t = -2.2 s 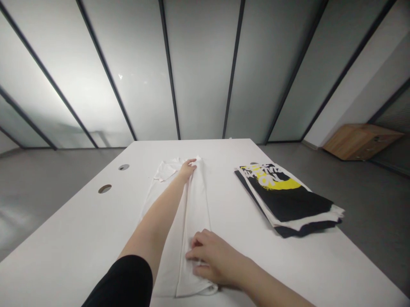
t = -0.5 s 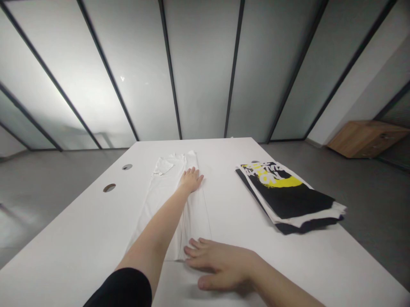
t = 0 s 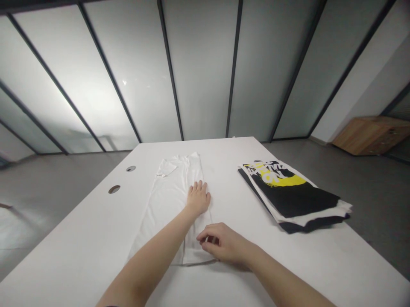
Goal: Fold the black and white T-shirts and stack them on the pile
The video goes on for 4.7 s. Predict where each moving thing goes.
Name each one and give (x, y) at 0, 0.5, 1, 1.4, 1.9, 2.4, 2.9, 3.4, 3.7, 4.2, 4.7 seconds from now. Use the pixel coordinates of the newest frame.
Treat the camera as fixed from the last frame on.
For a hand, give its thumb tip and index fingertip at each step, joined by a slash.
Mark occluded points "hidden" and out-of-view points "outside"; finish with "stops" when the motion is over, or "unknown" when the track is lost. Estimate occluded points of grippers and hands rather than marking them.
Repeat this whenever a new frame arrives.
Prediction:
white T-shirt: (176, 205) (172, 210) (174, 218) (176, 223) (173, 228) (172, 227) (172, 225) (181, 214) (180, 214) (180, 214) (191, 210)
left hand: (208, 193)/(206, 184) (205, 191)/(201, 189) (214, 192)/(209, 184) (222, 221)/(218, 205) (222, 236)/(214, 216) (214, 231)/(206, 211) (218, 235)/(208, 212) (211, 232)/(203, 211) (212, 240)/(205, 216) (215, 248)/(210, 222) (202, 232)/(200, 220)
right hand: (205, 248)/(197, 245) (206, 230)/(203, 234) (213, 216)/(211, 220) (220, 207)/(214, 207) (209, 193)/(213, 182) (209, 182)/(216, 173) (201, 190)/(206, 181) (205, 176)/(208, 169) (205, 174)/(207, 166) (200, 187)/(203, 179) (202, 186)/(208, 175)

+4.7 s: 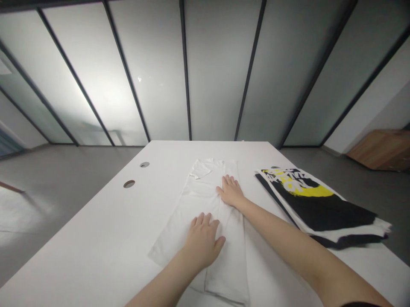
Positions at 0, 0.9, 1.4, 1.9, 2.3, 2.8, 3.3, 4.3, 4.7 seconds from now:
white T-shirt: (206, 211) (206, 199) (208, 203) (216, 192) (218, 198) (229, 209) (229, 217) (222, 218) (213, 221)
left hand: (222, 236)/(218, 223) (231, 247)/(228, 226) (221, 231)/(222, 234) (204, 216)/(206, 210) (218, 234)/(212, 235) (202, 215)/(207, 205) (187, 199)/(183, 196) (184, 177)/(182, 175) (157, 185)/(154, 185)
right hand: (217, 187)/(223, 178) (212, 177)/(215, 174) (221, 226)/(222, 207) (232, 196)/(231, 183) (240, 208)/(235, 195) (217, 246)/(211, 237) (225, 302)/(223, 295) (234, 296)/(234, 290) (249, 306)/(233, 305)

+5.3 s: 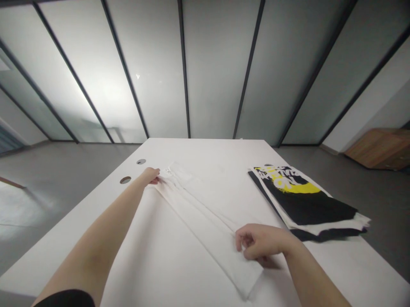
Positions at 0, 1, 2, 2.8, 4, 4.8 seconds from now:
white T-shirt: (202, 220) (206, 215) (206, 207) (205, 206) (210, 205) (211, 219)
right hand: (252, 259)/(240, 254) (258, 245)/(251, 240) (215, 228)/(209, 229) (214, 244)/(206, 223) (194, 227)/(192, 211) (210, 212)/(205, 204)

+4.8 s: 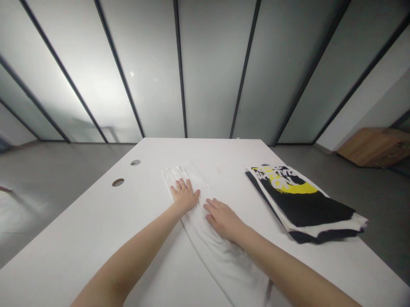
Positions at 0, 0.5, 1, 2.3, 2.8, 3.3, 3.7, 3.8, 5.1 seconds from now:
white T-shirt: (209, 222) (204, 209) (204, 207) (197, 206) (196, 215) (196, 218) (198, 212) (199, 200) (200, 195)
left hand: (197, 190)/(187, 180) (195, 175)/(189, 166) (198, 176)/(189, 170) (199, 181)/(192, 176) (203, 193)/(194, 184) (199, 239)/(193, 216) (206, 241)/(200, 215) (208, 222)/(201, 201) (199, 246)/(203, 241)
right hand: (207, 214)/(202, 207) (201, 217)/(201, 202) (191, 250)/(186, 231) (201, 236)/(190, 235) (204, 229)/(197, 231) (206, 227)/(200, 213) (206, 218)/(200, 205) (206, 204)/(201, 194) (221, 178)/(219, 181)

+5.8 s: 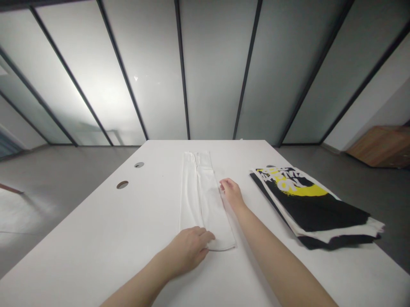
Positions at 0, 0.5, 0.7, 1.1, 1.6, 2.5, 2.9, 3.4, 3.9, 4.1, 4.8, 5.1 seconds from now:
white T-shirt: (203, 198) (206, 207) (205, 208) (206, 228) (207, 243) (208, 257) (208, 258) (207, 258) (207, 257) (207, 256) (207, 227) (208, 201)
left hand: (203, 250)/(211, 245) (209, 259)/(215, 250) (204, 236)/(207, 228) (204, 238)/(209, 222) (204, 230)/(210, 223) (185, 209)/(186, 209) (182, 204)/(180, 204) (182, 196)/(182, 198) (178, 193)/(186, 200) (178, 194)/(188, 200) (182, 150)/(190, 156) (189, 159)/(190, 163)
right hand: (222, 181)/(220, 185) (214, 188)/(210, 184) (207, 196)/(204, 191) (209, 193)/(205, 189) (211, 191)/(208, 189) (218, 206)/(219, 203) (219, 200)/(221, 204) (208, 196)/(210, 195) (214, 209)/(209, 208) (211, 200)/(211, 202) (214, 155)/(208, 156) (220, 160)/(224, 160)

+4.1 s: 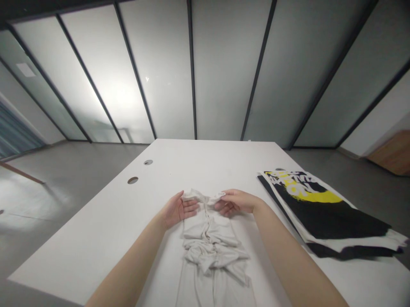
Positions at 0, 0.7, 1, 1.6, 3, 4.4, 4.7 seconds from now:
white T-shirt: (212, 254) (213, 226) (215, 200) (214, 202) (218, 208) (223, 246) (221, 233)
left hand: (185, 192)/(195, 198) (191, 150)/(197, 155) (197, 158)/(198, 163) (200, 198)/(199, 198) (206, 209)/(205, 205) (206, 221)/(208, 210) (207, 204)/(206, 198)
right hand: (218, 200)/(217, 201) (222, 155)/(216, 156) (228, 161)/(232, 161) (232, 205)/(230, 199) (233, 210)/(232, 199) unknown

